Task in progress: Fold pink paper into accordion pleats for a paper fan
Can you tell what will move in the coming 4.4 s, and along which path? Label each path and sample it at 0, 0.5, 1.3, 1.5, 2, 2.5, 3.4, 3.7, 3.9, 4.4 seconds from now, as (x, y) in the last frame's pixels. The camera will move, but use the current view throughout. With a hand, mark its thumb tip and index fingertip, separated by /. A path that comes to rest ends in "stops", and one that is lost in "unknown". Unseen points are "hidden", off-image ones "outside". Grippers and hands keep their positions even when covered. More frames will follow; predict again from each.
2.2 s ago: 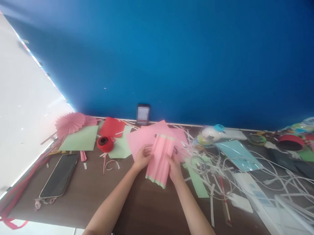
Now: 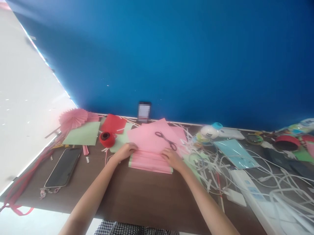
left hand: (136, 149)/(139, 152) (135, 147)/(136, 145) (135, 149)/(136, 150) (136, 149)/(137, 151) (136, 151)/(138, 151) (141, 152)/(142, 155) (140, 154)/(140, 157) unknown
right hand: (162, 154)/(159, 155) (167, 154)/(166, 151) (163, 155)/(161, 153) (156, 154)/(154, 152) (154, 153)/(152, 154) (157, 157)/(155, 156) (158, 158)/(157, 161) (158, 158)/(155, 160) (161, 157)/(155, 157) (162, 161)/(158, 157)

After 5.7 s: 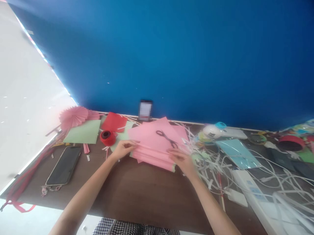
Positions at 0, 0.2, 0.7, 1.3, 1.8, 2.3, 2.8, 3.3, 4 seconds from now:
right hand: (171, 155)/(168, 152) (172, 154)/(169, 152) (173, 156)/(172, 153) (173, 156)/(172, 155) (173, 154)/(172, 154) (174, 154)/(173, 153) (173, 152)/(172, 152) (172, 152)/(172, 153) (157, 155)/(155, 152)

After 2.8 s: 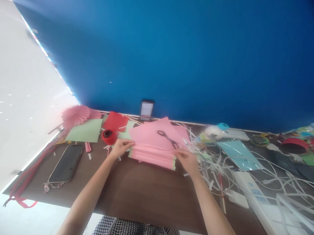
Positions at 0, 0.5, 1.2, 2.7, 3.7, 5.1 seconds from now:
pleated pink paper with green edges: (153, 155) (153, 155) (152, 158) (152, 160) (151, 162) (148, 166)
left hand: (134, 144)/(135, 143) (135, 144)/(135, 146) (137, 147)/(137, 149) (140, 153)/(142, 152) (141, 154)/(142, 153) (147, 157)/(147, 157)
right hand: (174, 152)/(174, 152) (174, 152)/(173, 153) (159, 155)/(156, 152) (165, 154)/(162, 149) (170, 155)/(169, 157) (154, 158)/(154, 160)

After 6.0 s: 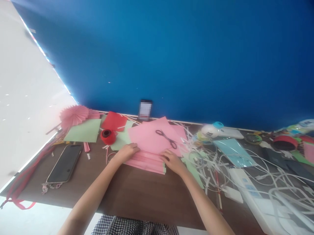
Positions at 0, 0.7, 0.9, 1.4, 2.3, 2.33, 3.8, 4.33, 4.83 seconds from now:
pleated pink paper with green edges: (146, 162) (149, 161) (149, 160) (150, 162) (149, 157) (149, 157) (151, 157) (148, 160) (149, 160)
left hand: (136, 150)/(138, 152) (133, 152)/(136, 153) (130, 151)/(135, 152) (132, 154)/(137, 154) (133, 148)/(135, 146) (133, 149)/(135, 146) (134, 149)/(135, 146) (141, 154)/(142, 150) (142, 154)/(142, 155)
right hand: (162, 156)/(158, 156) (166, 156)/(165, 160) (167, 156)/(165, 159) (165, 159)/(161, 159) (168, 157)/(167, 154) (169, 158)/(167, 154) (166, 155)/(166, 150) (153, 156)/(151, 156) (158, 156)/(155, 157)

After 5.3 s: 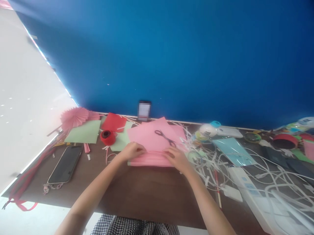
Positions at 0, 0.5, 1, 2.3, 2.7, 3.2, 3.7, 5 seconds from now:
pleated pink paper with green edges: (152, 159) (151, 161) (148, 161) (148, 158) (148, 157) (148, 157) (148, 158) (149, 153)
left hand: (145, 151)/(145, 154) (148, 153)/(149, 156) (145, 153)/(146, 157) (137, 150)/(141, 151) (134, 149)/(139, 151) (132, 148)/(136, 150) (132, 148)/(136, 150) (137, 141)/(135, 137)
right hand: (163, 153)/(162, 153) (166, 153)/(163, 154) (163, 153)/(162, 149) (163, 154)/(161, 156) (166, 154)/(160, 154) (162, 154)/(159, 154) (154, 151)/(154, 153) (158, 152)/(154, 149)

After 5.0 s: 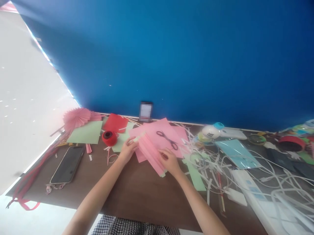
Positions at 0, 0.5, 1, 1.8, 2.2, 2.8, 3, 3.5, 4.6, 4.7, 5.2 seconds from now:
pleated pink paper with green edges: (151, 154) (149, 154) (150, 155) (151, 168) (155, 146) (155, 141) (155, 142) stops
left hand: (139, 143)/(136, 138) (149, 147)/(147, 142) (151, 147)/(150, 142) (158, 162)/(163, 154) (133, 139)/(142, 134) (139, 143)/(138, 136) (138, 144)/(138, 141) (139, 145)/(139, 141) (138, 143)/(138, 139) (138, 144)/(138, 139) (138, 144)/(137, 144)
right hand: (160, 154)/(156, 151) (155, 153)/(153, 153) (155, 154)/(152, 150) (165, 150)/(166, 147) (173, 148)/(175, 147) (171, 149)/(171, 148) (171, 151)/(171, 149) (173, 150)/(173, 148) stops

